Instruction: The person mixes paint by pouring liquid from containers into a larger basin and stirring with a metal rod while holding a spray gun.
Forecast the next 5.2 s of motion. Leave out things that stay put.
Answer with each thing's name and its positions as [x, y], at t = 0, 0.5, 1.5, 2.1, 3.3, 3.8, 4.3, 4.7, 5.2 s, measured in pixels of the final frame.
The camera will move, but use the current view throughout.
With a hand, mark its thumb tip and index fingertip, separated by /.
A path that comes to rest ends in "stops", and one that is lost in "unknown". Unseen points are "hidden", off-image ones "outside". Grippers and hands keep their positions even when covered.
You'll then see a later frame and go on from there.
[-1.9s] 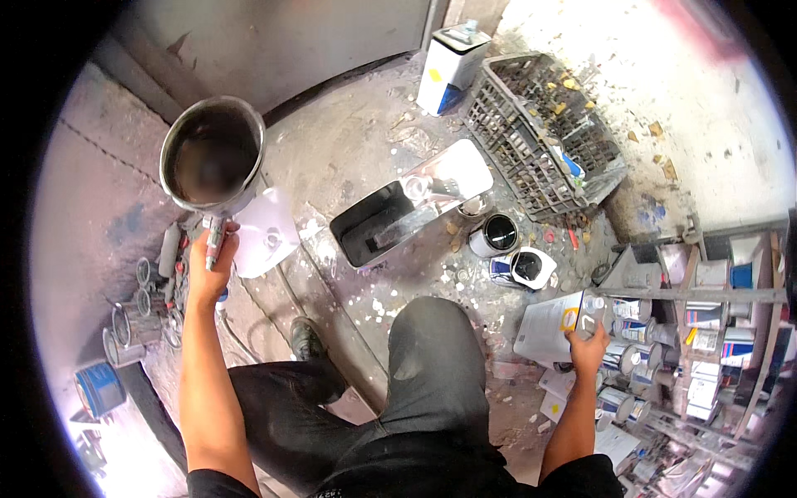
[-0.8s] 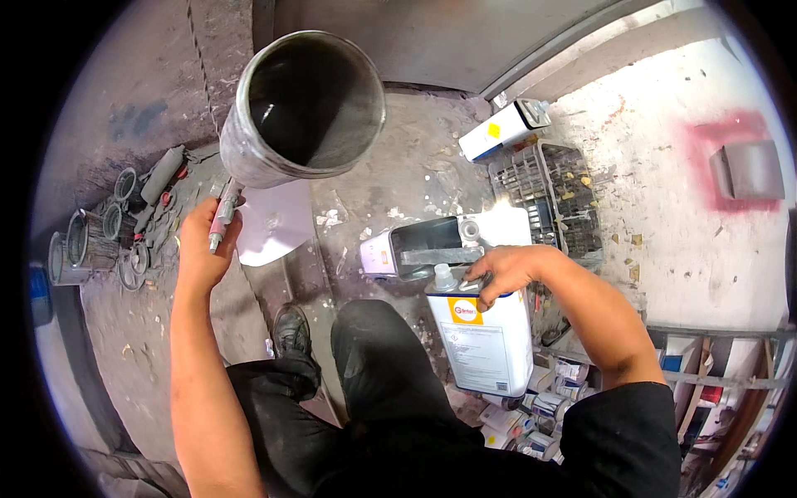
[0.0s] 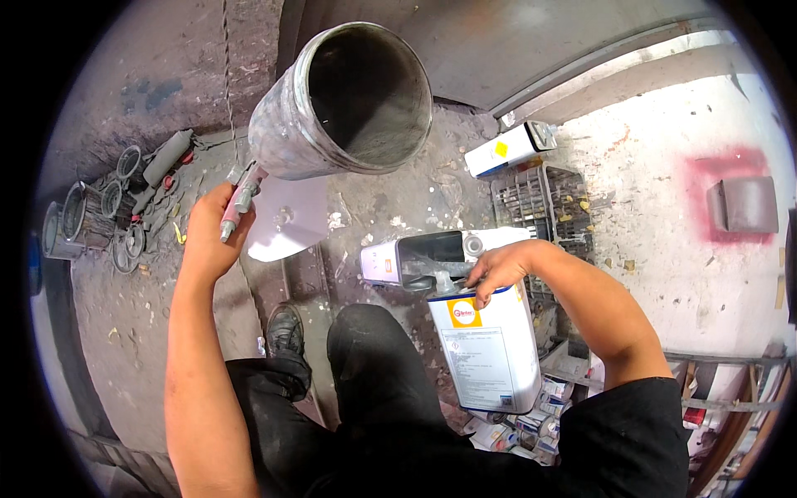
spray gun with paint cup: [314, 122] [319, 119] [294, 132] [292, 120] [263, 131] [289, 134] [310, 150] [317, 152] [320, 155]
white thinner can with orange logo: [486, 341] [486, 345] [526, 368] [526, 384] [521, 377] [520, 376] [543, 382] stops
flat metal stirring stick: [438, 269] [438, 269] [438, 269] [438, 269] [438, 269] [438, 269] [438, 269] [418, 255] [433, 268]
left hand: [245, 210]/[247, 197] [252, 207]/[247, 200] [264, 211]/[267, 198] [264, 202]/[269, 187] [247, 216]/[251, 200] [264, 216]/[267, 204] [275, 225]/[276, 213] stops
right hand: [480, 306]/[475, 298] [481, 311]/[474, 294] [524, 396]/[540, 358] [524, 388]/[547, 383] [513, 376]/[530, 387] [515, 371]/[533, 376] [471, 273]/[482, 267] [437, 252]/[441, 256] [449, 270]/[450, 266]

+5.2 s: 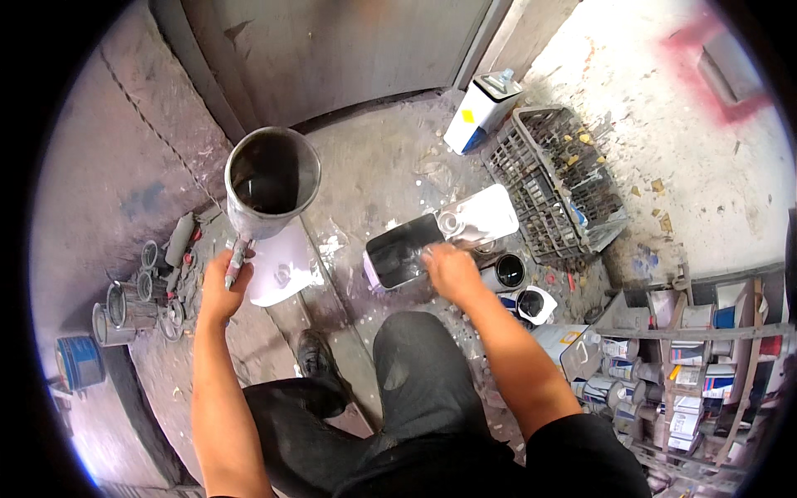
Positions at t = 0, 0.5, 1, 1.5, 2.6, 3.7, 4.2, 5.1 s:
spray gun with paint cup: [264, 199] [265, 204] [259, 207] [263, 205] [268, 200] [269, 199] [279, 195] [286, 207]
flat metal stirring stick: [418, 259] [421, 242] [407, 248] [416, 259] [415, 265] [483, 249] [502, 245] [424, 271]
left hand: [245, 270]/[246, 259] [246, 271]/[247, 260] [243, 273]/[245, 262] [246, 273]/[247, 262] [247, 271]/[248, 261] [247, 269]/[249, 259] [255, 266]/[256, 257] [281, 278]/[281, 269]
right hand: [424, 256]/[429, 251] [424, 242]/[424, 234] [420, 246]/[419, 235] [423, 251]/[425, 244] [421, 259]/[425, 252] [539, 237]/[531, 234] [572, 239]/[561, 232] [412, 271]/[417, 233]

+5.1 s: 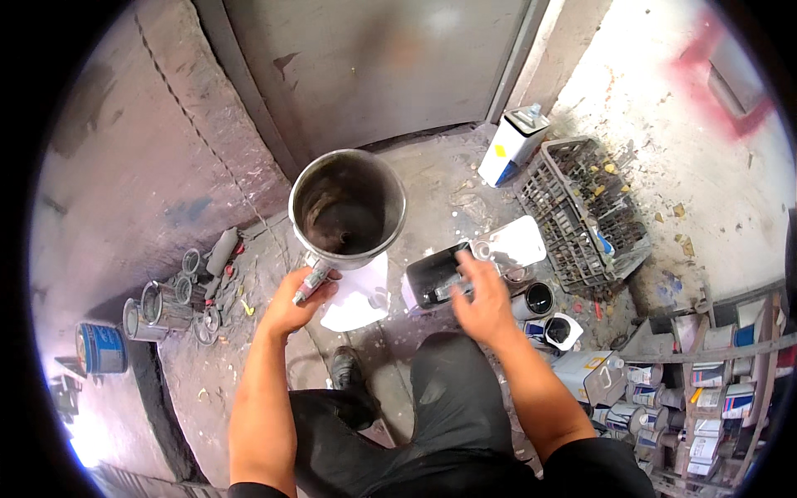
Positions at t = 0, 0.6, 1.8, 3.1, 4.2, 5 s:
spray gun with paint cup: [342, 227] [348, 217] [338, 244] [333, 253] [328, 250] [331, 247]
flat metal stirring stick: [448, 288] [448, 288] [448, 288] [494, 275] [546, 308] [550, 312]
white paper cone strainer: [357, 296] [504, 200] [309, 170] [306, 180] [317, 172] [325, 172]
right hand: [454, 291]/[460, 257] [512, 246]/[519, 240] [500, 310]/[503, 303] [502, 259]/[503, 264] [579, 321]/[583, 323] [605, 335]/[602, 331]

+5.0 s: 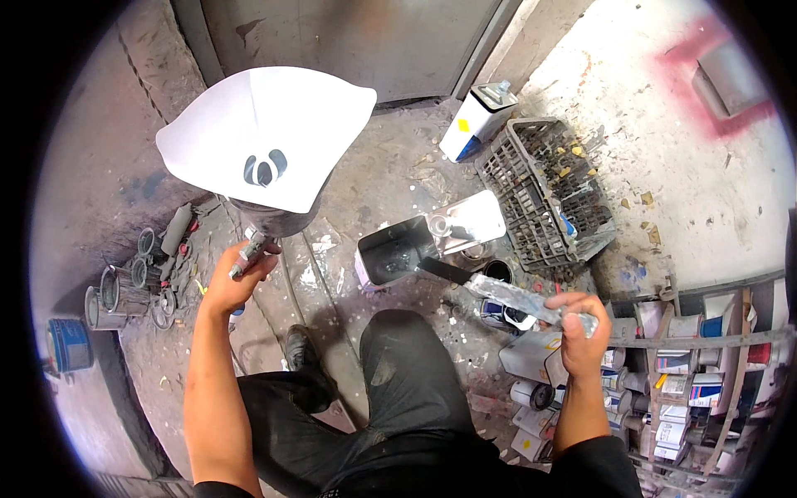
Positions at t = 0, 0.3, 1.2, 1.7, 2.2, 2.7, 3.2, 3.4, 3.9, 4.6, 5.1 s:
spray gun with paint cup: [274, 222] [271, 227] [271, 232] [273, 215] [274, 196] [266, 204] [241, 214] [211, 249] [186, 271] [177, 276] [230, 263]
flat metal stirring stick: [504, 293] [469, 285] [489, 308] [570, 315] [564, 351] [563, 345] [563, 345] [563, 345] [563, 345] [563, 345] hidden
white paper cone strainer: [265, 139] [267, 144] [261, 151] [235, 143] [246, 123] [232, 128] [178, 146] [120, 204] [97, 236] [87, 250] [159, 235]
cut-open rectangular mixing tin: [401, 250] [401, 250] [401, 250] [401, 250] [401, 250] [401, 250] [401, 250] [401, 250] [394, 246] [352, 249] [353, 253]
left hand: [272, 263]/[273, 256] [271, 265]/[273, 259] [273, 267]/[274, 260] [274, 261]/[275, 255] [278, 254]/[280, 244] [274, 260]/[275, 252] [258, 272]/[261, 264] [241, 298]/[244, 288] [228, 322]/[231, 310] [219, 322]/[220, 310] [236, 301]/[235, 289]
right hand: [564, 318]/[560, 313] [486, 303]/[482, 283] [540, 363]/[524, 355] [625, 327]/[614, 324] [576, 402]/[568, 395] [537, 399]/[524, 397] [427, 298]/[441, 269] [412, 283]/[429, 282] [407, 279]/[408, 281] [366, 287]/[366, 242] [365, 289]/[372, 253]

